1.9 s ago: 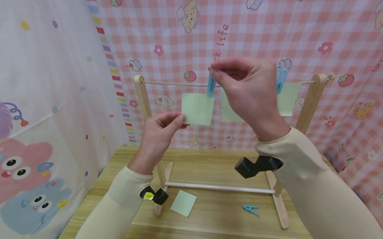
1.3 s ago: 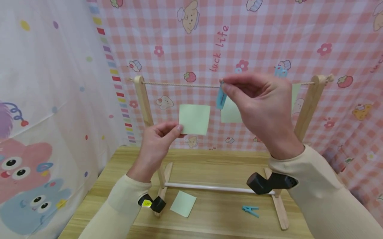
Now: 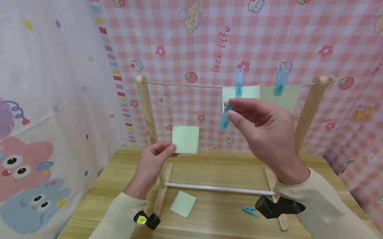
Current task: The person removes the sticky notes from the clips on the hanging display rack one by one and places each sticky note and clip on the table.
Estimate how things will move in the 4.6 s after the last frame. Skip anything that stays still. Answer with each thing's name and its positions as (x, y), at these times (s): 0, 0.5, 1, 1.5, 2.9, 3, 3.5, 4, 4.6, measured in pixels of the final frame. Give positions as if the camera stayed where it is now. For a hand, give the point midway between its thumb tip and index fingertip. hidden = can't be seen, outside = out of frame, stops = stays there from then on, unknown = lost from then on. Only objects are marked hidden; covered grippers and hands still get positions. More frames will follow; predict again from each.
light green sticky note: (186, 139) (184, 148) (187, 160) (189, 173) (195, 194) (195, 195) (195, 199) stops
blue plastic clothespin: (226, 118) (229, 127) (233, 135) (237, 145) (245, 176) (246, 179) (248, 192) (248, 204) (247, 215)
left hand: (176, 145) (175, 153) (178, 165) (180, 176) (185, 191) (185, 192) (186, 193) (186, 195) (183, 193)
right hand: (226, 110) (230, 121) (234, 133) (238, 145) (244, 174) (245, 177) (247, 188) (247, 199) (245, 210)

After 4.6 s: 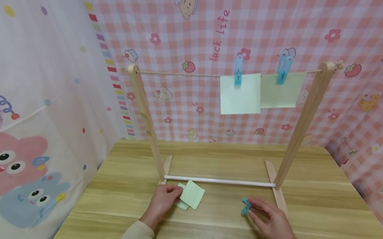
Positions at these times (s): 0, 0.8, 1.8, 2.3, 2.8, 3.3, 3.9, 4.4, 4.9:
blue plastic clothespin: (246, 208) (247, 213) (250, 217) stops
left hand: (182, 186) (179, 184) (180, 174) (183, 168) (186, 160) (191, 151) (196, 143) (201, 135) (204, 128)
right hand: (244, 203) (249, 206) (253, 193) (257, 179) (256, 166) (260, 151) (265, 137) (263, 120) (262, 108)

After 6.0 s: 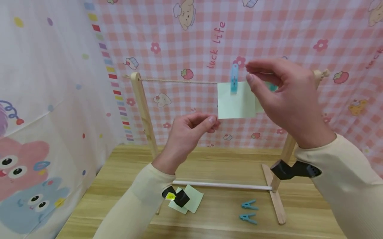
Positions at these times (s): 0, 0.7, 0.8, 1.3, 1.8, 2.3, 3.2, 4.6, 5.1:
light green sticky note: (236, 100) (236, 101) (236, 101) (236, 101) (235, 100) (235, 101) (234, 100) (217, 110) (211, 116)
blue plastic clothespin: (234, 78) (234, 78) (234, 78) (234, 78) (234, 79) (234, 79) (234, 79) (242, 88) (245, 98)
left hand: (214, 119) (219, 115) (219, 115) (220, 115) (219, 114) (218, 114) (217, 113) (203, 123) (198, 128)
right hand: (244, 74) (233, 66) (232, 66) (230, 66) (228, 67) (227, 69) (227, 66) (238, 76) (244, 92)

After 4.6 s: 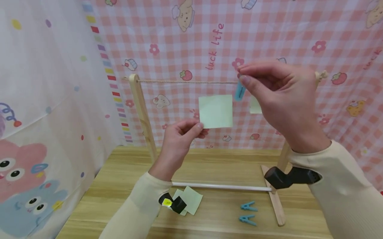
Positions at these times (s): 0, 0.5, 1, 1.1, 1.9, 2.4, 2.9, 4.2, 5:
light green sticky note: (216, 112) (210, 117) (205, 122) (204, 123) (198, 136) (192, 145) (187, 153) (176, 178) (173, 193)
blue plastic clothespin: (241, 89) (243, 100) (249, 109) (248, 111) (256, 128) (256, 138) (257, 148) (254, 177) (254, 197)
left hand: (202, 125) (197, 129) (194, 134) (193, 135) (187, 147) (182, 155) (177, 162) (168, 186) (164, 200)
right hand: (237, 77) (243, 93) (248, 102) (248, 104) (256, 122) (257, 133) (261, 143) (257, 172) (255, 190)

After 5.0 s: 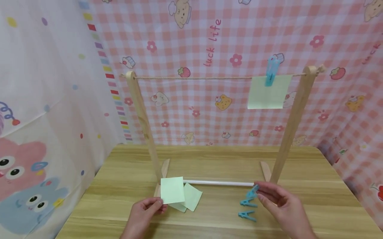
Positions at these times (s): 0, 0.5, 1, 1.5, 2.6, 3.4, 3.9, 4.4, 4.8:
light green sticky note: (172, 190) (170, 199) (168, 204) (169, 207) (177, 216) stops
blue plastic clothespin: (252, 193) (249, 207) (247, 215) stops
left hand: (164, 197) (161, 205) (160, 209) (161, 211) (160, 204) (164, 184) (168, 175) (176, 167) (179, 164)
right hand: (253, 186) (249, 199) (248, 207) (247, 213) (254, 208) (258, 190) (261, 183) (267, 173) (268, 169)

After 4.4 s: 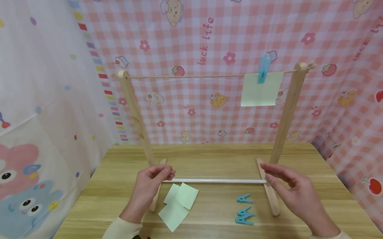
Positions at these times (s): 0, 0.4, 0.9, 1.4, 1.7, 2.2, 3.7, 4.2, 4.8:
left hand: (172, 167) (175, 164) (185, 158) (194, 153) (199, 149) (207, 141) (227, 118) (235, 110) (240, 104)
right hand: (261, 170) (263, 166) (264, 159) (266, 149) (268, 144) (270, 135) (276, 96) (276, 81) (273, 62)

